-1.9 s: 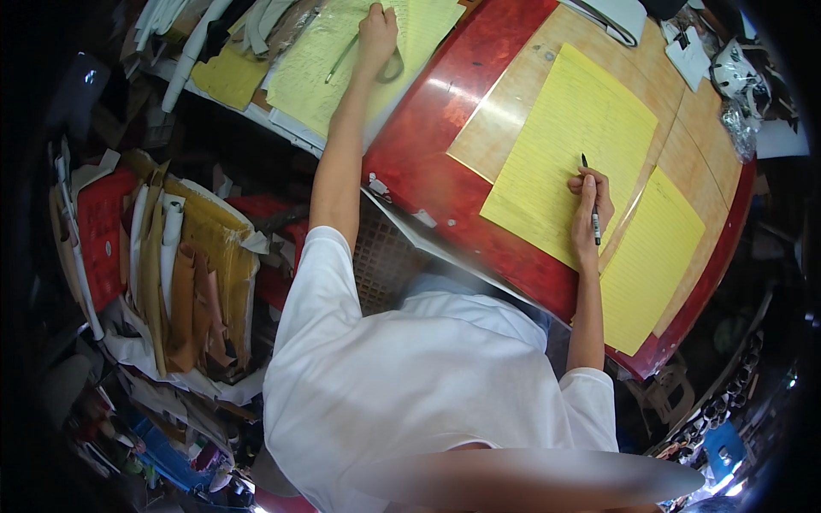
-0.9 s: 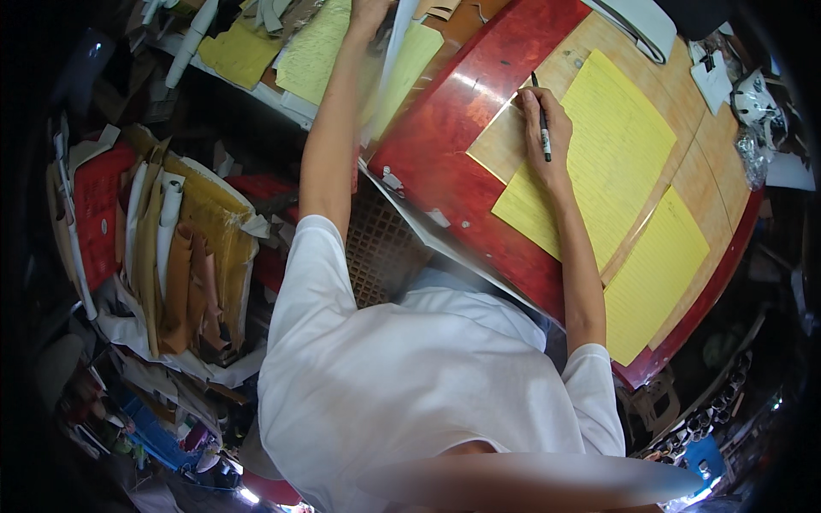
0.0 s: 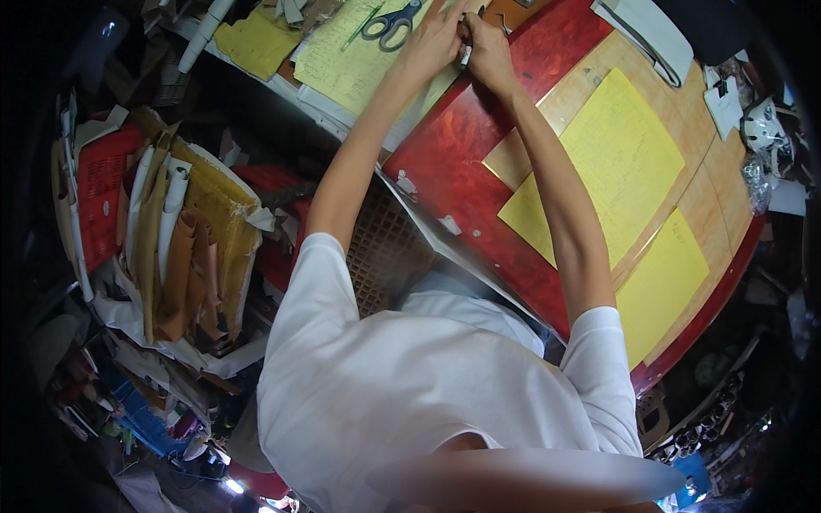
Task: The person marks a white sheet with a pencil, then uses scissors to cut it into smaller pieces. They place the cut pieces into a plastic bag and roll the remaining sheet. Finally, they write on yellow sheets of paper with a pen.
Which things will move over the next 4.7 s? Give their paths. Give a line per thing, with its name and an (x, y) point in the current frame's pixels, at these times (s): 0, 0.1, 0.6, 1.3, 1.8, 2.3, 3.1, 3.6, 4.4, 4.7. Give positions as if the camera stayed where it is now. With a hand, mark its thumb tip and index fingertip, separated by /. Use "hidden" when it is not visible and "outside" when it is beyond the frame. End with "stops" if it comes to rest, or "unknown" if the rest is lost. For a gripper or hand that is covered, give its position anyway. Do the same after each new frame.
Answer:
black and white pen: (470, 46) (476, 44) (526, 76) (477, 55) (488, 54) (532, 54) (653, 342) (644, 355) (644, 395) (643, 410)
yellow lined writing pad: (661, 285) (661, 285) (661, 285) (661, 285) (661, 285) (661, 285) (644, 299) (647, 315) (681, 384) (639, 370)
long brown strip: hidden hidden hidden hidden (363, 89) (381, 73) stops
stack of pale yellow written papers: (355, 58) (353, 59) (327, 52) (329, 47) (364, 47) (398, 30) stops
pale yellow sheet: (436, 87) (440, 83) (426, 91) (412, 90) (436, 95) (435, 95) hidden hidden hidden hidden
left hand: (458, 37)/(455, 2) (450, 52)/(455, 8) (395, 27)/outside (403, 17)/outside (462, 57)/(439, 35) (438, 35)/(425, 30) (558, 148)/(563, 131) (627, 293)/(627, 261) (649, 235)/(639, 264) (684, 199)/(668, 216)
right hand: (460, 36)/(463, 25) (460, 35)/(469, 28) (503, 66)/(516, 66) (459, 48)/(474, 39) (480, 29)/(494, 34) (518, 28)/(528, 36) (659, 316)/(667, 333) (643, 331)/(647, 347) (665, 397)/(669, 382) (647, 392)/(643, 405)

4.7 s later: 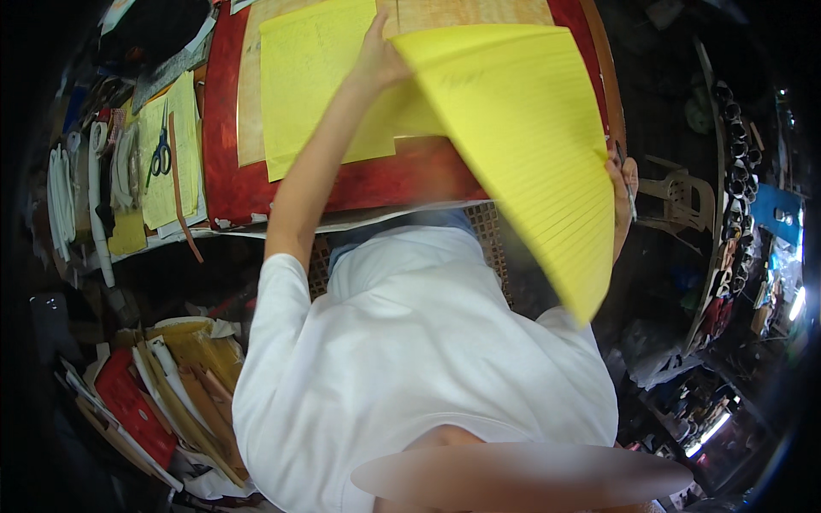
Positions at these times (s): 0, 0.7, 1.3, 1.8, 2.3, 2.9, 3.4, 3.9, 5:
black and white pen: (626, 183) (574, 151) (570, 169) (559, 174) (572, 182) (565, 177) (569, 182) (514, 55) (518, 46)
yellow lined writing pad: (532, 147) (493, 126) (483, 119) (478, 128) (488, 141) (468, 129) (487, 147) (477, 145) (466, 129)
yellow sheet with handwritten columns: hidden hidden hidden (478, 123) (487, 137) (468, 124) (390, 48) (381, 46) hidden
left hand: (388, 7)/(422, 29) (461, 202)/(470, 178) (477, 181)/(476, 165) unknown
right hand: (607, 163)/(622, 179) (552, 147)/(555, 149) (561, 140)/(552, 152) (540, 142)/(557, 159) (547, 160)/(564, 167) (533, 162)/(556, 166) (542, 160)/(563, 162) (481, 63)/(497, 34) (486, 62)/(502, 38)

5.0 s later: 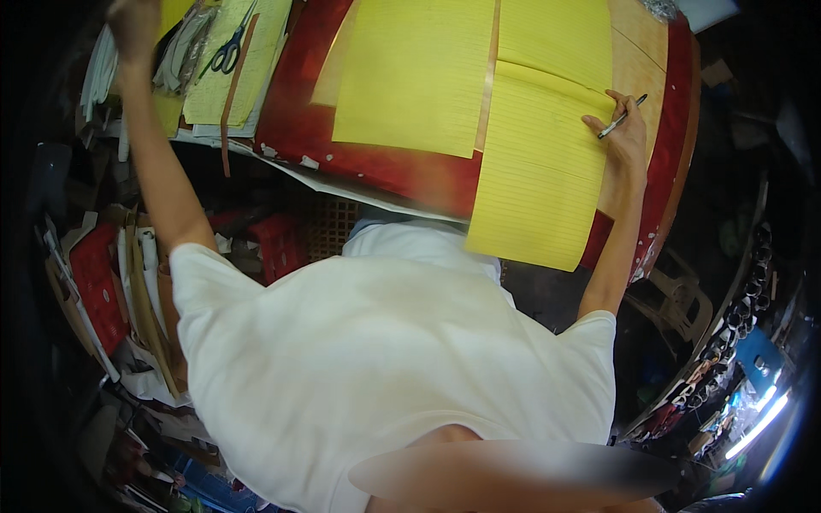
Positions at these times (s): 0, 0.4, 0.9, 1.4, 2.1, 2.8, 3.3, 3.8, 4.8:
black and white pen: (621, 118) (629, 129) (603, 207) (607, 211) (612, 240) (649, 342) (628, 166) (621, 148) (627, 131)
yellow lined writing pad: (539, 167) (542, 169) (540, 169) (545, 179) (558, 170) (578, 243) (565, 169) (563, 155) (566, 143)
yellow sheet with handwritten columns: hidden (270, 51) (272, 59) (272, 59) (272, 59) (272, 59) (259, 71) (278, 65) (421, 116)
right hand: (585, 116)/(610, 102) (598, 115)/(623, 125) (574, 186)/(609, 186) (578, 190)/(606, 196) (607, 204)/(614, 212) (673, 273)/(689, 273) (620, 148)/(642, 139) (616, 129)/(644, 126) (623, 114)/(640, 110)

